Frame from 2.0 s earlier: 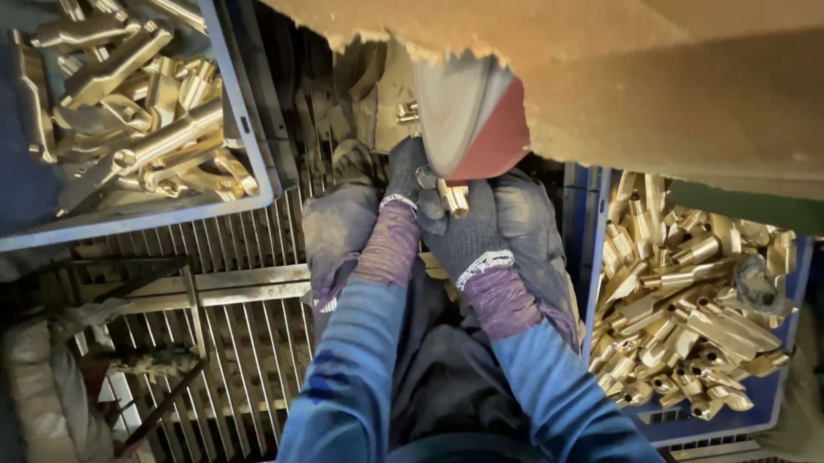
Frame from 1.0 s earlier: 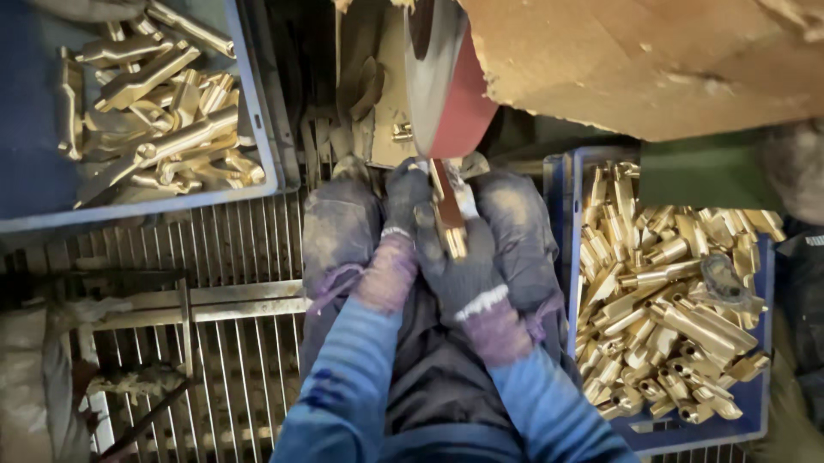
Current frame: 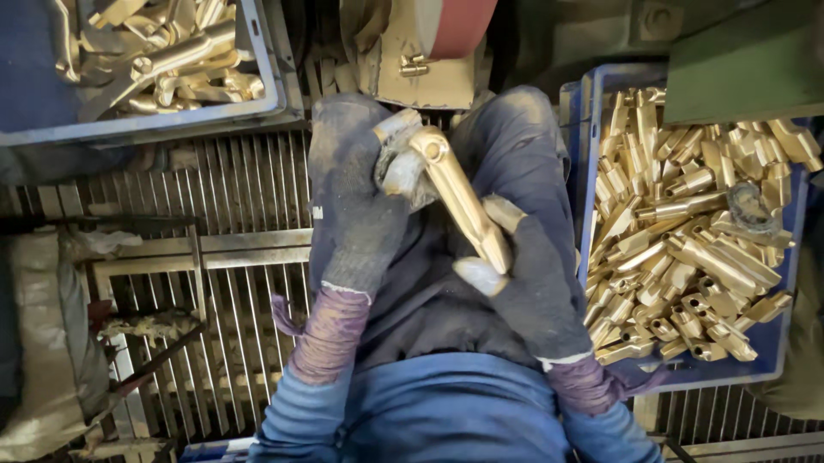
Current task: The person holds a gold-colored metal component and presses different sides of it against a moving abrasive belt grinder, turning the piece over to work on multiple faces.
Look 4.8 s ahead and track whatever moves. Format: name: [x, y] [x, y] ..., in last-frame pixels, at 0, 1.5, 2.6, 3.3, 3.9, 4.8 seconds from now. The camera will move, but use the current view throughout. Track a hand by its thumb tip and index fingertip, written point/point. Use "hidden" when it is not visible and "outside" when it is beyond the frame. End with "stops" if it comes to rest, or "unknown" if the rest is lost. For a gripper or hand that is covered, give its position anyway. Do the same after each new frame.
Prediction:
brass lever handle (first): [461, 199] [489, 134] [449, 104] [440, 100] [463, 111] [454, 175]
left hand: [415, 158]/[403, 119] [431, 126]/[441, 113] [415, 110]/[421, 104] [411, 113]/[420, 114] [415, 110]/[410, 100] [411, 117]/[422, 103]
right hand: [463, 264]/[493, 205] [462, 136]/[510, 122] [418, 76]/[447, 77] [414, 72]/[434, 69] [435, 93]/[452, 84] [476, 152]/[429, 154]

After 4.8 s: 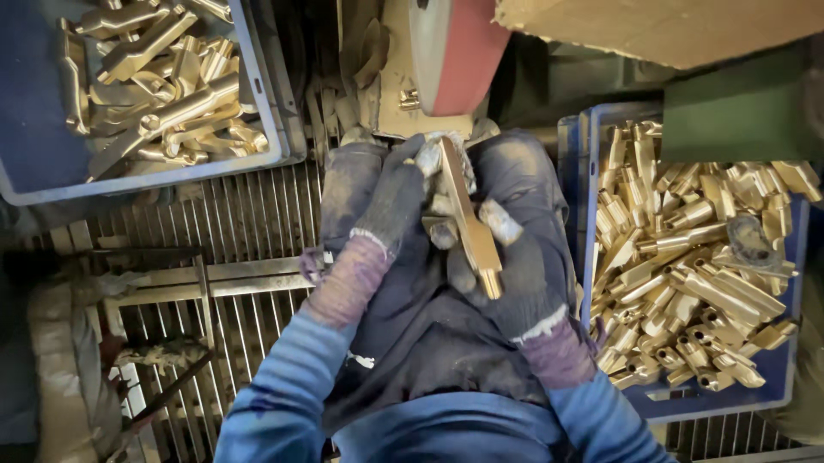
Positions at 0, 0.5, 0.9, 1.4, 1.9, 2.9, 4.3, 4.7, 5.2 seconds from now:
brass lever handle (first): [470, 219] [450, 135] [447, 132] [447, 141] [448, 132] [435, 326] hidden hidden hidden
left hand: [425, 157]/[435, 142] [426, 121]/[433, 117] [434, 130]/[437, 138] [432, 131]/[440, 139] [433, 118]/[434, 108] [408, 242]/[408, 200] [171, 114]/[160, 112] [331, 280]/[320, 245] [341, 278]/[354, 232]
right hand: [495, 207]/[448, 206] [464, 138]/[433, 144] [431, 142]/[435, 109] [424, 145]/[423, 124] [450, 137]/[433, 148] [490, 276]/[452, 283] [469, 213]/[461, 191] [541, 232]/[532, 215] [595, 222]/[607, 227]

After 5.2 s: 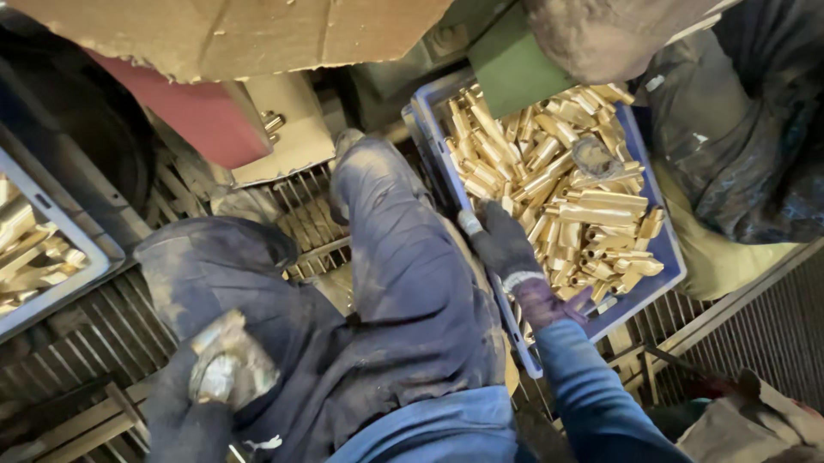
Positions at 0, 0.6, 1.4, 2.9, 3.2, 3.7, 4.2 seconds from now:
brass lever handle (second): hidden hidden [435, 250] [341, 302] [344, 298] [356, 326] [342, 264]
left hand: [231, 382]/[228, 328] [278, 321]/[258, 277] [327, 300]/[334, 263] [266, 346]/[235, 277] [273, 334]/[240, 272] [276, 318]/[255, 274] [268, 267]/[259, 234]
right hand: [463, 211]/[479, 209] [450, 210]/[467, 197] [507, 240]/[497, 201] [399, 316]/[412, 259] [393, 316]/[414, 250] [355, 340]/[338, 332] [381, 291]/[395, 241]

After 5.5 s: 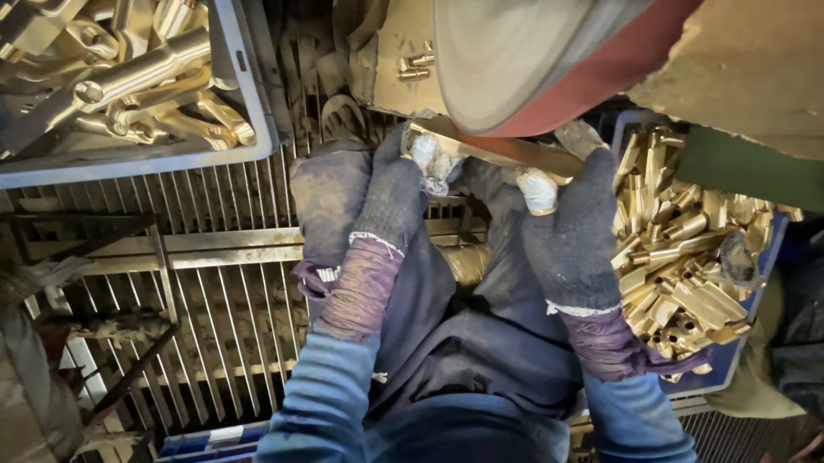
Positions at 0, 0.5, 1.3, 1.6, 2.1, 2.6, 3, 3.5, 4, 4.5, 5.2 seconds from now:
brass lever handle (second): [496, 147] [524, 152] [494, 141] [518, 149] [525, 148] [504, 140] [508, 146] [539, 177] [523, 281] [527, 141] [569, 238]
left hand: [427, 144]/[433, 118] [450, 143]/[452, 120] [427, 138]/[430, 112] [446, 145]/[450, 116] [448, 153]/[452, 121] [433, 156]/[437, 121] [448, 133]/[453, 125] [468, 168]/[467, 142] [459, 303]/[432, 228] [442, 162]/[441, 119] [471, 285]/[469, 230]
right hand: [523, 172]/[572, 145] [549, 179]/[602, 153] [520, 160]/[569, 138] [552, 168]/[597, 151] [562, 161]/[606, 147] [538, 153]/[574, 140] [540, 156]/[587, 148] [607, 224]/[632, 188] [579, 296]/[605, 253] [613, 153]/[606, 131] [577, 258]/[551, 225]

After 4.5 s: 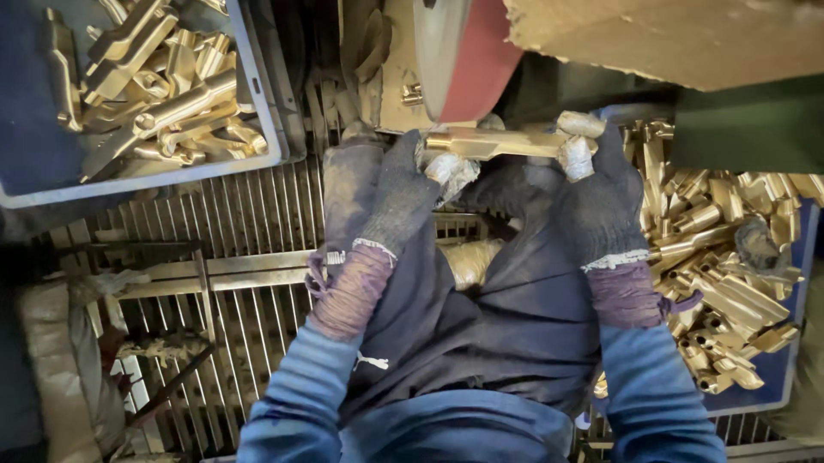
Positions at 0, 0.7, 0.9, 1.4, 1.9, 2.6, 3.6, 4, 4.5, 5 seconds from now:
brass lever handle (second): [502, 143] [544, 221] [499, 264] [512, 234] [517, 172] [495, 157] [512, 157] [497, 154] [488, 150] [506, 153]
left hand: [433, 169]/[431, 134] [460, 273]/[453, 219] [455, 263]/[440, 205] [450, 223]/[449, 172] [449, 171]/[458, 144] [439, 158]/[442, 140] [443, 161]/[446, 136] [445, 160]/[449, 138] [439, 157]/[444, 139] [445, 161]/[457, 142]
right hand: [572, 141]/[568, 127] [552, 237]/[529, 213] [501, 313]/[482, 270] [541, 281]/[570, 237] [529, 203]/[578, 169] [502, 176]/[551, 151] [509, 171]/[566, 147] [502, 170]/[559, 154] [491, 160]/[554, 143] [504, 161]/[564, 142]

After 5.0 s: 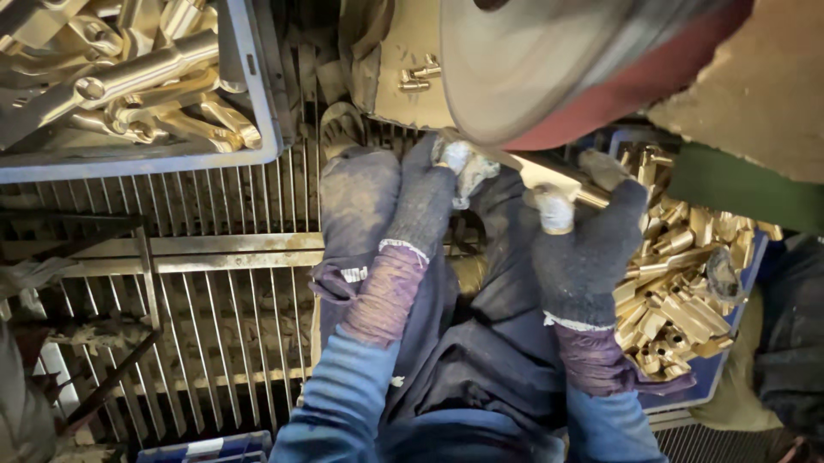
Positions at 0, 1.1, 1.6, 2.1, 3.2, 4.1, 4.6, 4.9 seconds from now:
brass lever handle (second): [525, 170] [537, 182] [535, 294] [560, 177] [497, 300] [522, 277] [521, 166] [512, 154]
left hand: [452, 163]/[465, 143] [455, 175]/[461, 142] [484, 321]/[471, 244] [479, 180]/[477, 144] [438, 278]/[436, 228] [451, 257]/[456, 198] [422, 149]/[427, 121] [421, 150]/[423, 119]
right hand: [536, 189]/[594, 171] [561, 219]/[606, 195] [563, 322]/[609, 281] [619, 203]/[629, 175] [518, 341]/[568, 304] [547, 323]/[599, 288] [543, 208]/[593, 178] [532, 176]/[581, 159]

